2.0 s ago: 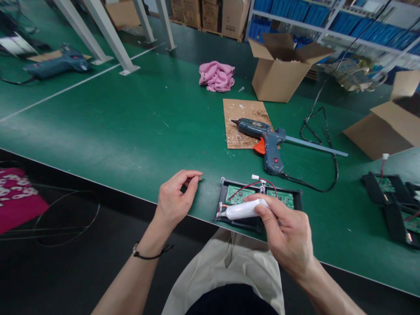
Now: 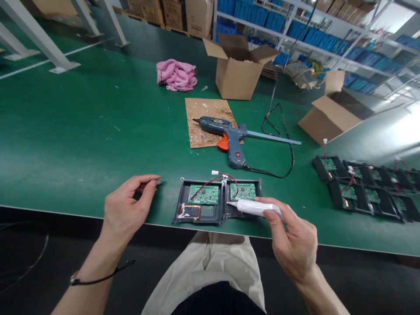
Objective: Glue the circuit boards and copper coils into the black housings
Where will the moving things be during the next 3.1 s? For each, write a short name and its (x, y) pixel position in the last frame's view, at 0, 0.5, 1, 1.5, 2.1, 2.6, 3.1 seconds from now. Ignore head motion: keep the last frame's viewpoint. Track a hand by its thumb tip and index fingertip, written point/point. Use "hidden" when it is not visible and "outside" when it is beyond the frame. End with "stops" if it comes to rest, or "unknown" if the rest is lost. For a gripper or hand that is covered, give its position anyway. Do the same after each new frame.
white glue tube: (256, 207) (255, 207) (255, 208) (257, 206) (255, 207) (252, 209) (279, 199)
right hand: (267, 212)/(259, 202) (265, 210)/(258, 200) (268, 209)/(259, 203) (267, 201)/(259, 201) (266, 202)/(258, 200) (260, 210)/(252, 203) (292, 196)/(282, 191)

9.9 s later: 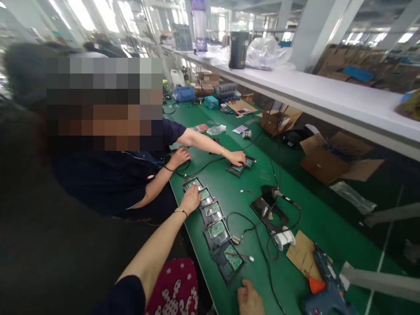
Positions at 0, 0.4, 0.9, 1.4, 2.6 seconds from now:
black housing with circuit board: (230, 261) (232, 265) outside hidden hidden
black housing with circuit board: (217, 233) (217, 233) (238, 293) (239, 314) hidden
black housing with circuit board: (211, 213) (211, 213) (225, 262) (225, 275) hidden
black housing with circuit board: (204, 196) (203, 200) (209, 241) (214, 256) outside
black housing with circuit board: (193, 185) (193, 188) (196, 224) (203, 236) outside
left hand: (202, 195)/(201, 188) (202, 197)/(201, 194) (204, 233)/(204, 228) (209, 248)/(209, 243) outside

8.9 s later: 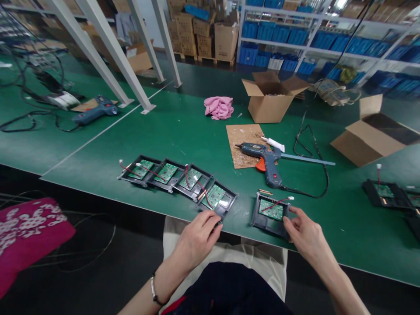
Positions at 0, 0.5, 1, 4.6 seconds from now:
black housing with circuit board: (217, 199) (232, 208) (238, 211) (238, 211)
black housing with circuit board: (193, 183) (193, 183) (191, 180) (207, 202)
left hand: (221, 228)/(222, 220) (222, 225)/(228, 219) (200, 209)/(202, 199) (110, 174)/(110, 170)
right hand: (286, 218)/(286, 211) (289, 218)/(287, 211) (292, 214)/(295, 208) (267, 167)/(270, 171)

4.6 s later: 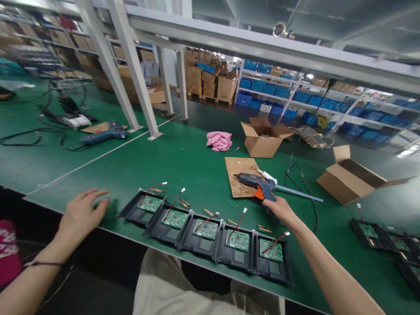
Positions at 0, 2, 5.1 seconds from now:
blue hot glue gun with orange trigger: (261, 186) (282, 153) (162, 197)
left hand: (108, 198)/(108, 193) (186, 185)/(197, 185) (99, 194)/(101, 197)
right hand: (263, 199)/(266, 204) (279, 186)/(283, 184) (157, 210)/(170, 207)

